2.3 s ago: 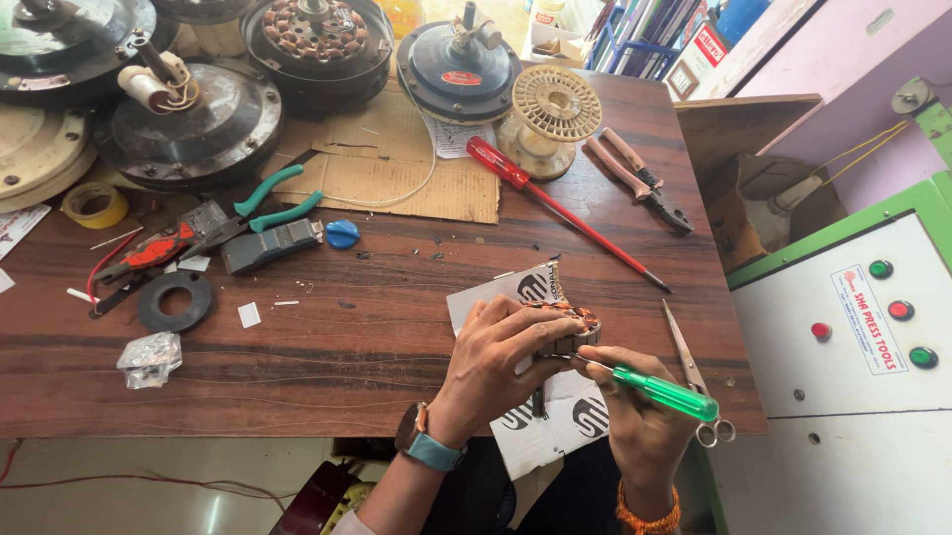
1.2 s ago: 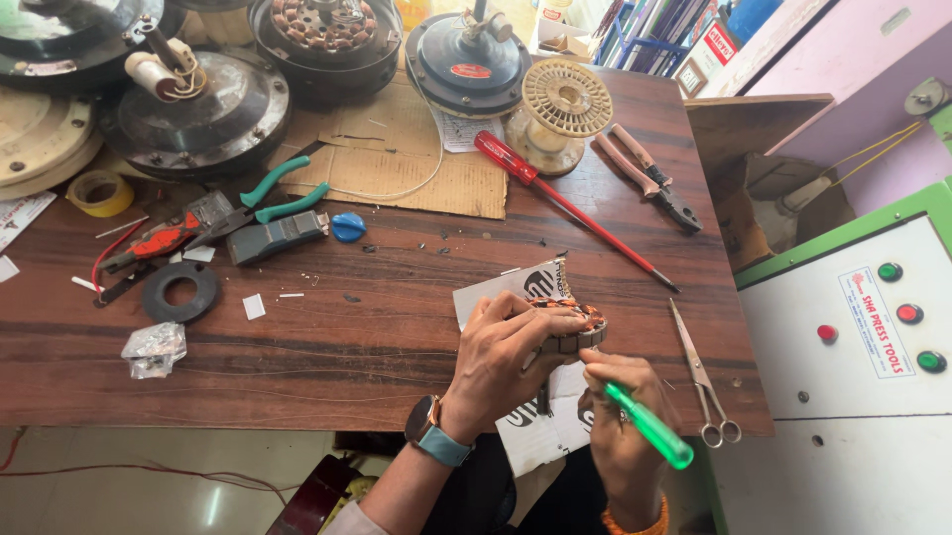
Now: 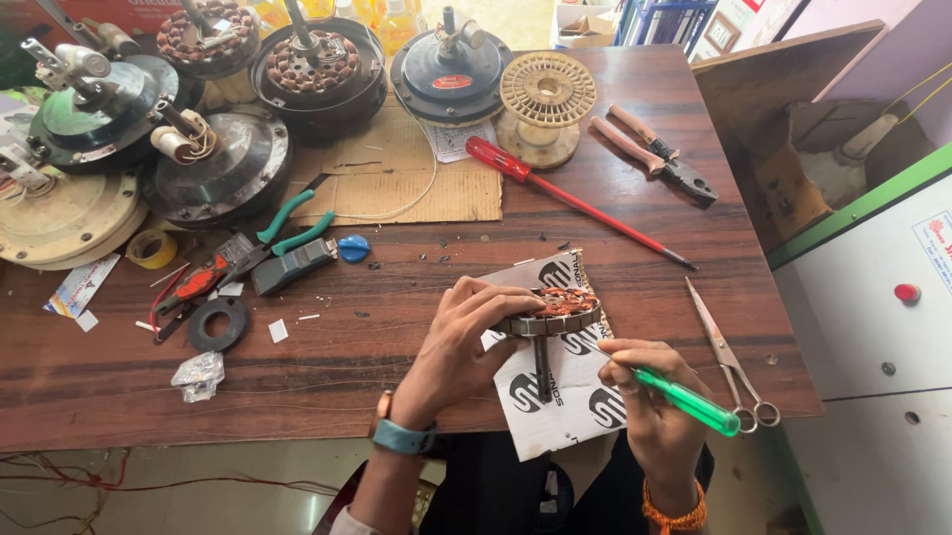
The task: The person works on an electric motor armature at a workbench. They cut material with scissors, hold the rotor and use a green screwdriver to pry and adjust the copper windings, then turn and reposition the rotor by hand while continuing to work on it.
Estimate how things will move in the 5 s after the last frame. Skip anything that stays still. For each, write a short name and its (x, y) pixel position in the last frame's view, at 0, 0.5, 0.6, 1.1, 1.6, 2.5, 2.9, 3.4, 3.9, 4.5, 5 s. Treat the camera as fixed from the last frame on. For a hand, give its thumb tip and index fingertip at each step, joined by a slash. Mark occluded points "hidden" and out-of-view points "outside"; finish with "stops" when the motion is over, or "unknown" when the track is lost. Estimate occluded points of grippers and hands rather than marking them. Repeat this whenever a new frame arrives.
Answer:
green-handled screwdriver: (669, 391) (670, 363) (662, 358) (650, 377) (628, 370) (631, 348) (616, 385) (632, 359) (630, 359) (626, 371) (620, 381)
copper-wound motor armature with shaft: (547, 314) (551, 315) (551, 315) (567, 318) (546, 319) (530, 320) stops
left hand: (527, 348)/(541, 302) (536, 364)/(537, 302) (535, 364)/(536, 302) (579, 334)/(584, 298) (552, 341)/(551, 305) (545, 341)/(537, 300) (548, 339)/(544, 303) (554, 336)/(547, 302) (558, 340)/(548, 303) (556, 337)/(553, 304) (551, 337)/(542, 306)
right hand: (615, 364)/(620, 357) (619, 350)/(620, 340) (611, 346)/(612, 336) (599, 349)/(599, 344) (571, 346)/(577, 338) (580, 342)/(574, 327) (562, 356)/(564, 345) (576, 349)/(577, 334) (571, 348)/(574, 335) (571, 348)/(573, 339) (564, 354)/(566, 344)

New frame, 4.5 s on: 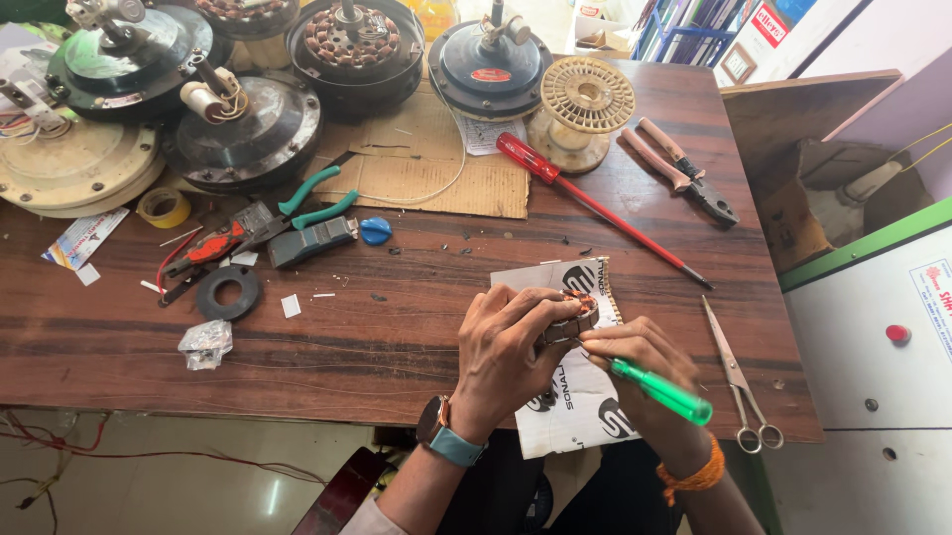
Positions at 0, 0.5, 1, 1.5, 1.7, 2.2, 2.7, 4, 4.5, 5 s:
green-handled screwdriver: (644, 380) (636, 390) (705, 373) (688, 397) (687, 393) (651, 412) (661, 405) (673, 351) (678, 321) (696, 375)
copper-wound motor armature with shaft: (561, 321) (556, 321) (568, 318) (577, 328) (580, 329) (592, 332) (590, 330) (577, 332) stops
white cardboard sheet with black logos: (565, 358) (565, 358) (576, 362) (593, 374) stops
left hand: (575, 340)/(578, 307) (569, 340)/(566, 308) (574, 338)/(574, 303) (577, 368)/(576, 310) (588, 366)/(596, 317) (600, 353)/(601, 318) (601, 354)/(596, 314) (604, 360)/(598, 319) (591, 359)/(586, 317) (586, 348)/(560, 315)
right hand: (590, 353)/(593, 344) (582, 357)/(584, 348) (653, 357)/(651, 341) (635, 377)/(633, 359) (626, 371)/(627, 352) (596, 370)/(607, 359) (608, 374)/(613, 356) (610, 336)/(610, 325) (613, 323)/(614, 317) (639, 362)/(638, 348)

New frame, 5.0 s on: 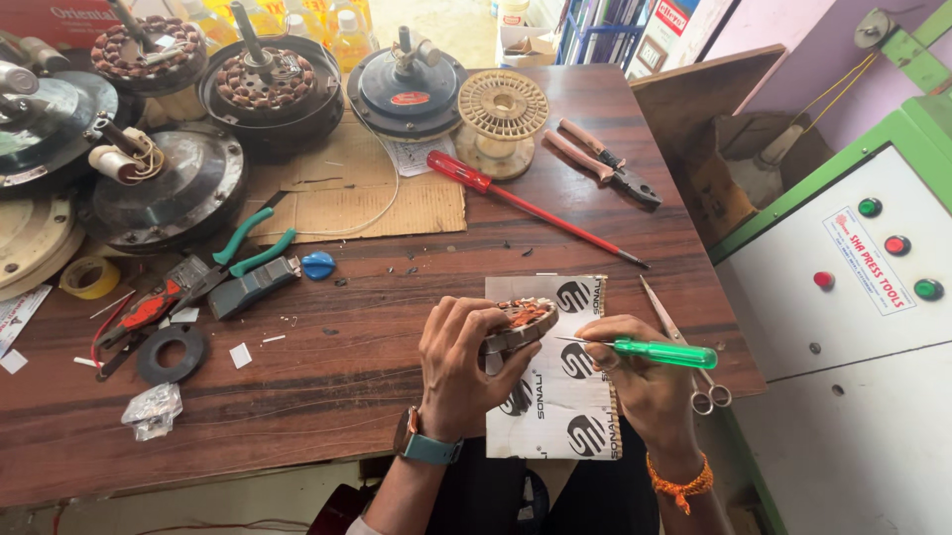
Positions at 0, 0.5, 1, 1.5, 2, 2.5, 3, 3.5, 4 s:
green-handled screwdriver: (641, 349) (609, 351) (599, 370) (610, 351) (606, 362) (631, 313) (612, 306) (586, 290) (590, 290)
left hand: (537, 343)/(507, 315) (535, 345)/(523, 308) stops
right hand: (589, 347)/(586, 333) (554, 349)/(554, 334) (546, 353)/(548, 343) (557, 342)/(557, 335) (554, 346)/(554, 336) (575, 320)/(572, 309) (564, 323)/(558, 310) (544, 313)/(540, 303) (538, 317)/(538, 302)

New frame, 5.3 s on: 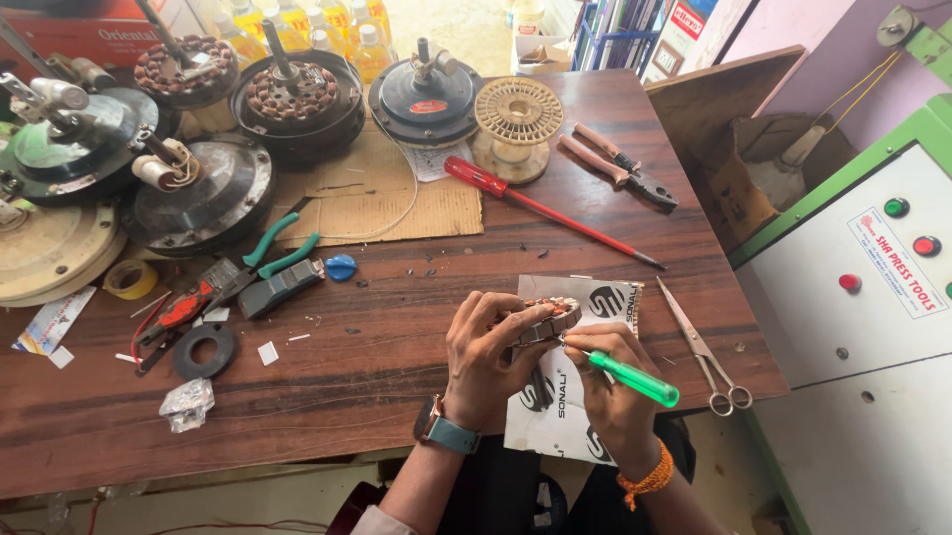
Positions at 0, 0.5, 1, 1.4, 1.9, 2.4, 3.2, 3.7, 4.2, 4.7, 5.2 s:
green-handled screwdriver: (617, 370) (619, 370) (618, 366) (623, 377) (694, 354) (683, 365) (694, 367) (700, 383) (700, 380) (695, 381) (672, 346)
copper-wound motor armature with shaft: (541, 322) (541, 322) (542, 322) (542, 321) (544, 319) (545, 323) (546, 324) (550, 331) (551, 327) (556, 324) (572, 323)
left hand: (552, 342)/(552, 302) (553, 339)/(552, 301) (555, 337)/(549, 299) (557, 335)/(550, 300) (549, 343)/(542, 310) (548, 346)/(537, 336) (544, 350)/(542, 323) (551, 359)/(547, 341) (563, 373)/(550, 330) (568, 351)/(554, 306) (590, 354)/(574, 304)
right hand: (566, 350)/(570, 338) (568, 349)/(572, 337) (571, 341)/(573, 329) (572, 354)/(580, 344) (644, 343)/(642, 334) (640, 351)/(637, 344) (649, 352)/(648, 347) (649, 366)/(650, 362) (652, 365)/(652, 359) (635, 373)/(638, 357) (617, 342)/(619, 328)

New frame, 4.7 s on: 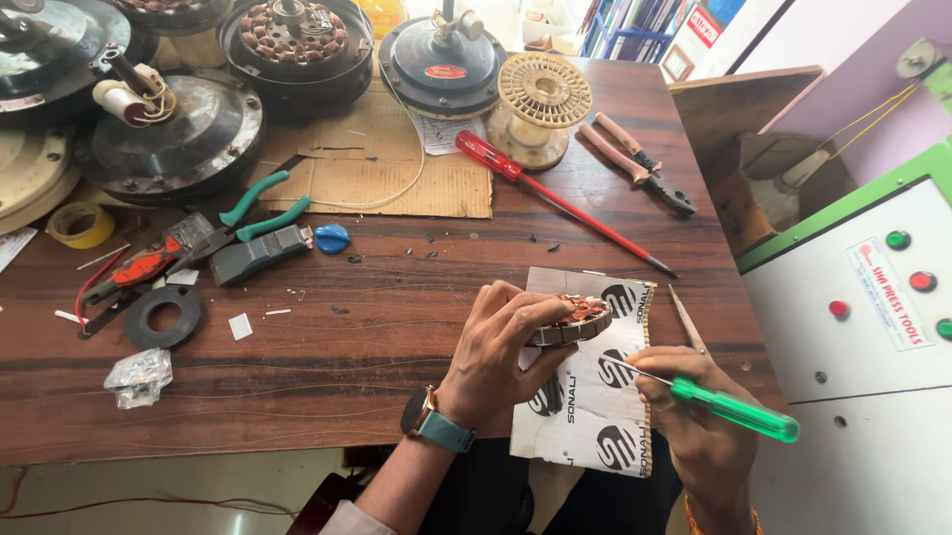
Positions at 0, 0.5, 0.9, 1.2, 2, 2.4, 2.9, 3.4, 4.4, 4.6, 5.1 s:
green-handled screwdriver: (705, 397) (675, 359) (656, 371) (643, 395) (659, 388) (632, 405) (723, 369) (645, 289) (662, 300) stops
copper-wound motor armature with shaft: (567, 322) (581, 324) (581, 325) (583, 327) (580, 325) (577, 322) (573, 321) (549, 318) (561, 321) (604, 343) (592, 341)
left hand: (574, 352)/(569, 304) (596, 358)/(588, 304) (598, 355)/(593, 308) (595, 354)/(592, 312) (595, 353)/(594, 311) (589, 345)/(585, 305) (578, 345)/(581, 304) (532, 364)/(544, 290) (546, 347)/(589, 281) (558, 357)/(602, 280) (550, 335)/(562, 305)
right hand: (642, 382)/(645, 365) (626, 348)/(628, 333) (608, 353)/(617, 337) (600, 360)/(613, 353) (609, 355)/(618, 351) (585, 358)/(601, 353) (666, 340)/(659, 340) (636, 318)/(649, 326) (651, 314)/(654, 319) stops

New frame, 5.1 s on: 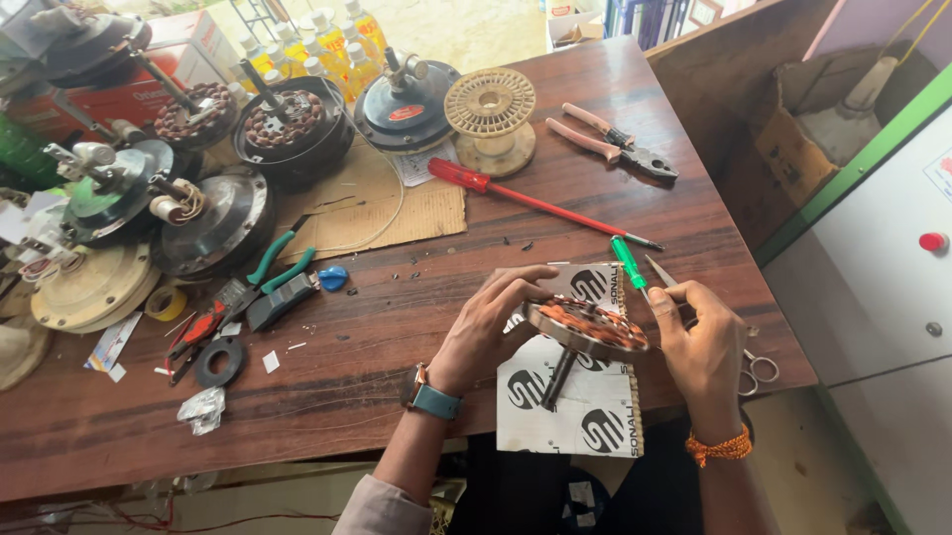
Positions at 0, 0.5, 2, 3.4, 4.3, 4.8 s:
copper-wound motor armature with shaft: (585, 328) (479, 282) (487, 288) (530, 287) (514, 283) (514, 283)
white cardboard sheet with black logos: (565, 360) (532, 334) (526, 339) stops
left hand: (544, 329)/(545, 298) (452, 299)/(442, 279) (462, 303)/(448, 282) (488, 447)/(483, 432) (492, 511)/(503, 507) (476, 480)/(478, 474)
right hand: (654, 288)/(664, 295) (652, 290)/(659, 299) (518, 301)/(517, 264) (564, 296)/(584, 255) (650, 274)/(609, 304) (648, 263)/(600, 275)

